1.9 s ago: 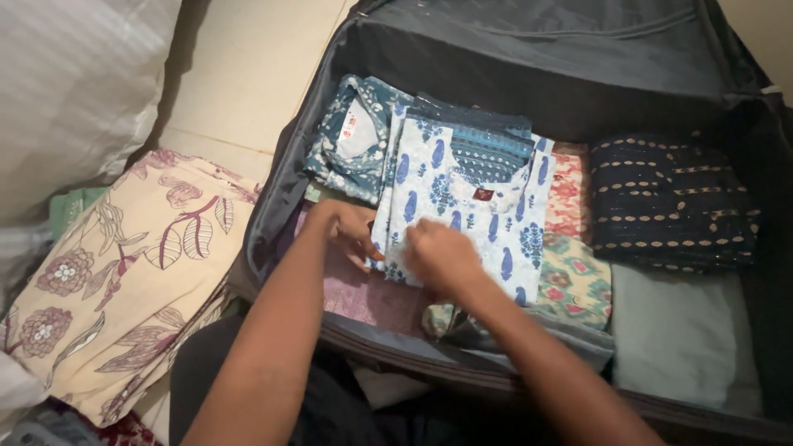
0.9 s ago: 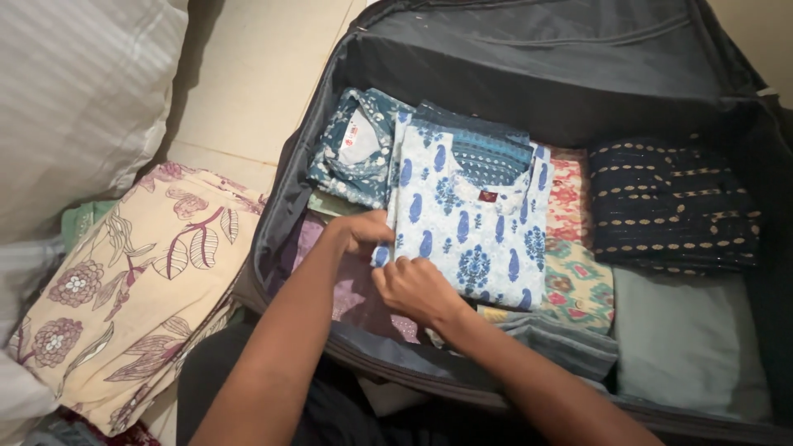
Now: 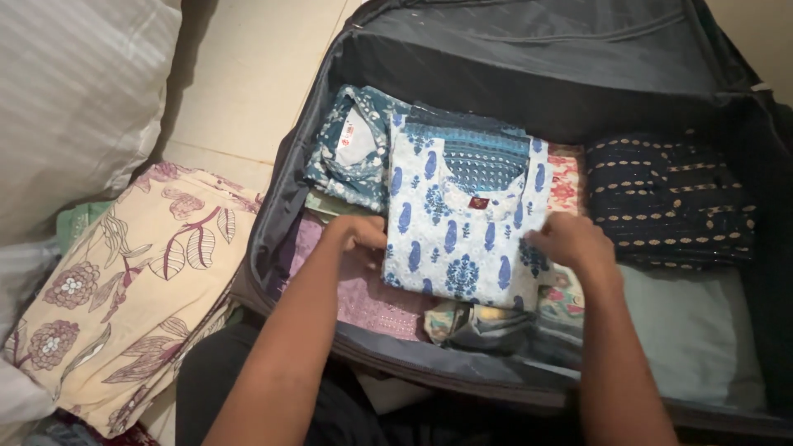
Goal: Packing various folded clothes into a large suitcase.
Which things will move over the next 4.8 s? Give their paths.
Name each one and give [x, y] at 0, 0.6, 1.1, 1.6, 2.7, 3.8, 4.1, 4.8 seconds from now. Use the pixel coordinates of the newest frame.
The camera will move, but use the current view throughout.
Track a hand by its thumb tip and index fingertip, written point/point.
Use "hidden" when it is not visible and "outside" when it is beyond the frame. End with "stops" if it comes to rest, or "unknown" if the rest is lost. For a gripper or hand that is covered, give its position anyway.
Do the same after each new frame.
left hand: [403, 252]/[403, 251] [369, 193]/[366, 196] [471, 200]/[455, 169] [471, 209]/[478, 182] [469, 213]/[476, 198] [475, 195]/[481, 166] [478, 196]/[485, 168] [492, 160]/[481, 126]
right hand: [525, 238]/[543, 239] [448, 209]/[475, 193] [472, 197]/[470, 182] [485, 194]/[488, 191] [482, 212]/[485, 203] [482, 191]/[489, 170] [483, 196]/[492, 171] [506, 167]/[516, 142]

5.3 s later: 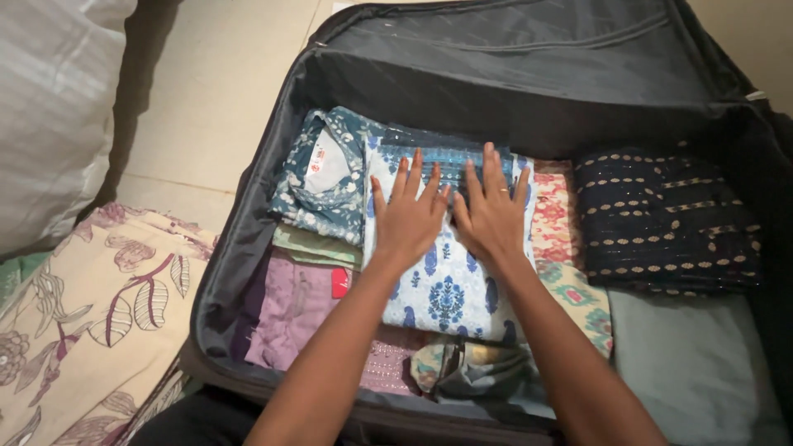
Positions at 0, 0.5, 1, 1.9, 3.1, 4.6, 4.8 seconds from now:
white and blue paisley folded top: [447, 237] [445, 241] [448, 245] [443, 218] [2, 354] [25, 407] [47, 402]
left hand: [442, 194]/[434, 164] [394, 243]/[380, 231] [408, 265]/[401, 240] [373, 226]/[381, 227] [112, 343]/[154, 323] outside [6, 385]/outside
right hand: [458, 197]/[471, 162] [508, 241]/[526, 249] [498, 243]/[513, 232] [513, 224]/[493, 211] [46, 430]/[149, 302] [25, 413]/outside [41, 410]/[26, 361]

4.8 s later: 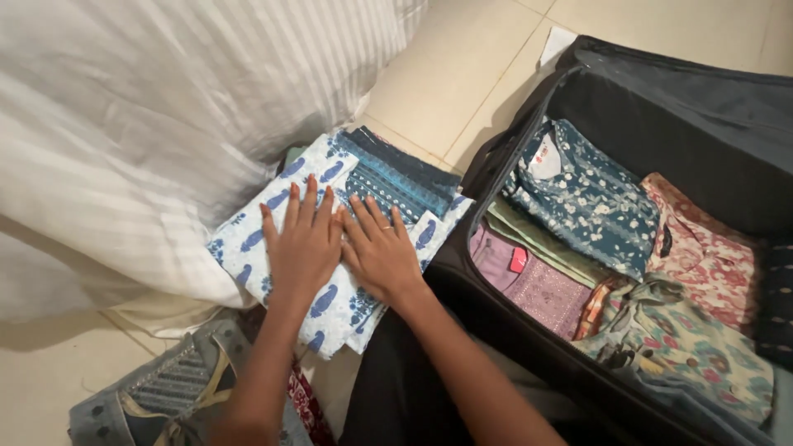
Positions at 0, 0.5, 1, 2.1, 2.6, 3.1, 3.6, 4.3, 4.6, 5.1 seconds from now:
teal floral folded shirt: [585, 198] [585, 198] [585, 198] [630, 201] [681, 253] [656, 278] [619, 264] [626, 262] stops
left hand: [335, 218]/[329, 192] [374, 202]/[352, 175] [612, 194]/[595, 206] [601, 235]/[564, 230] [608, 239]/[613, 235] [575, 281]/[576, 291] [573, 248]/[551, 220] [581, 313]/[583, 223] [586, 315]/[580, 220] [602, 312]/[626, 238]
right hand: [343, 244]/[345, 208] [453, 213]/[460, 164] [682, 269]/[669, 269] [665, 237]/[627, 238] [751, 275]/[691, 251] [713, 265]/[698, 268] [637, 259]/[652, 251] [601, 276]/[584, 280] [612, 253]/[596, 247] [648, 246]/[634, 234]

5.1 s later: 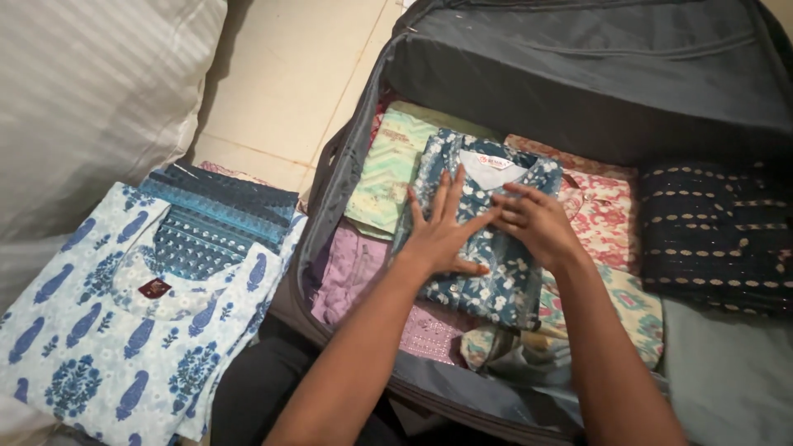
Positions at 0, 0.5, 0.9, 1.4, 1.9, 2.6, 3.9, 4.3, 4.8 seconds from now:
left hand: [486, 281]/[492, 195] [447, 259]/[443, 245] [433, 247]/[430, 242] [445, 234]/[447, 237] [433, 265]/[445, 265] [471, 240]/[477, 247] [473, 233]/[456, 189] [465, 289]/[466, 215] [469, 299]/[459, 204]
right hand: [516, 198]/[504, 187] [491, 278]/[459, 260] [478, 237]/[463, 217] [492, 215]/[482, 191] [497, 199]/[503, 183] [515, 206]/[518, 184] [482, 230]/[481, 207] [463, 256]/[446, 237] [474, 244]/[472, 207]

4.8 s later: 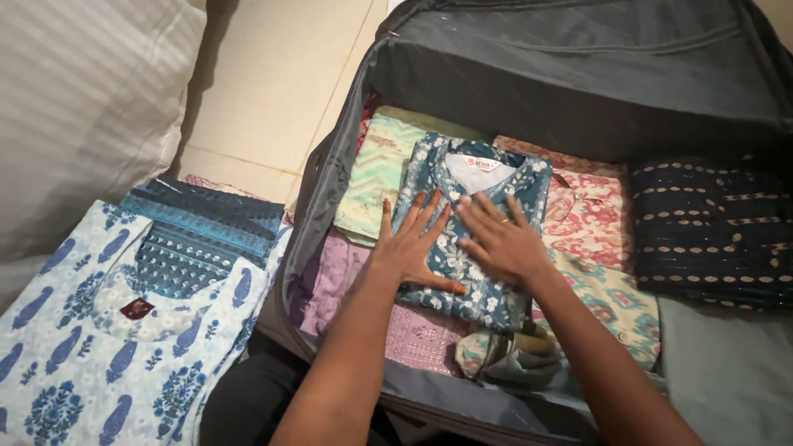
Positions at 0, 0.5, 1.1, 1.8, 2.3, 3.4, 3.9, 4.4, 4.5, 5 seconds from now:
teal floral folded shirt: [471, 232] [463, 228] [488, 218] [504, 212] [480, 232] [469, 253] [475, 254] [467, 258] [469, 256] [462, 250]
left hand: [458, 296]/[445, 203] [412, 199]/[378, 198] [452, 221]/[440, 178] [459, 221]/[443, 178] [444, 236]/[407, 215] [416, 276]/[391, 249] [473, 218]/[468, 181] [413, 187]/[381, 185] [429, 208]/[394, 208] [424, 252]/[403, 192]
right hand: [461, 242]/[459, 205] [525, 216]/[530, 233] [553, 203]/[564, 207] [565, 199]/[568, 197] [525, 218]/[549, 193] [479, 213]/[499, 186] [465, 226]/[477, 192] [543, 213]/[571, 212] [542, 220]/[555, 235] [514, 248]/[530, 211]

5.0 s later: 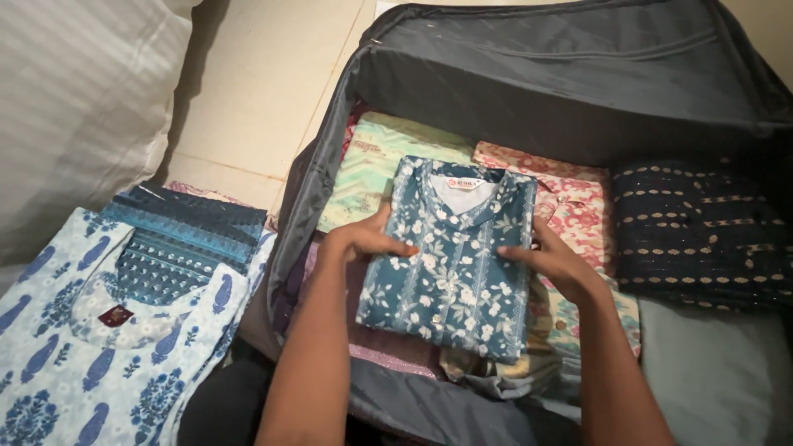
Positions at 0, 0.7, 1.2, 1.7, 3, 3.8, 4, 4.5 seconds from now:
teal floral folded shirt: [452, 256] [456, 223] [209, 222] [94, 307] [125, 307] stops
light green zigzag folded garment: [372, 167] [372, 167] [372, 167] [372, 167] [372, 167] [372, 167] [391, 174] [397, 182]
left hand: [414, 259]/[393, 200] [392, 210]/[408, 200] [33, 228]/[126, 217] outside [96, 333]/[24, 316] [445, 268]/[439, 278] [408, 234]/[405, 250] [347, 201]/[331, 220]
right hand: [503, 253]/[518, 217] [541, 251]/[535, 204] [325, 264]/[338, 190] [142, 325]/[169, 260] [124, 305]/[141, 264] [482, 221]/[489, 218] [481, 213]/[485, 213] [478, 192]/[477, 200]

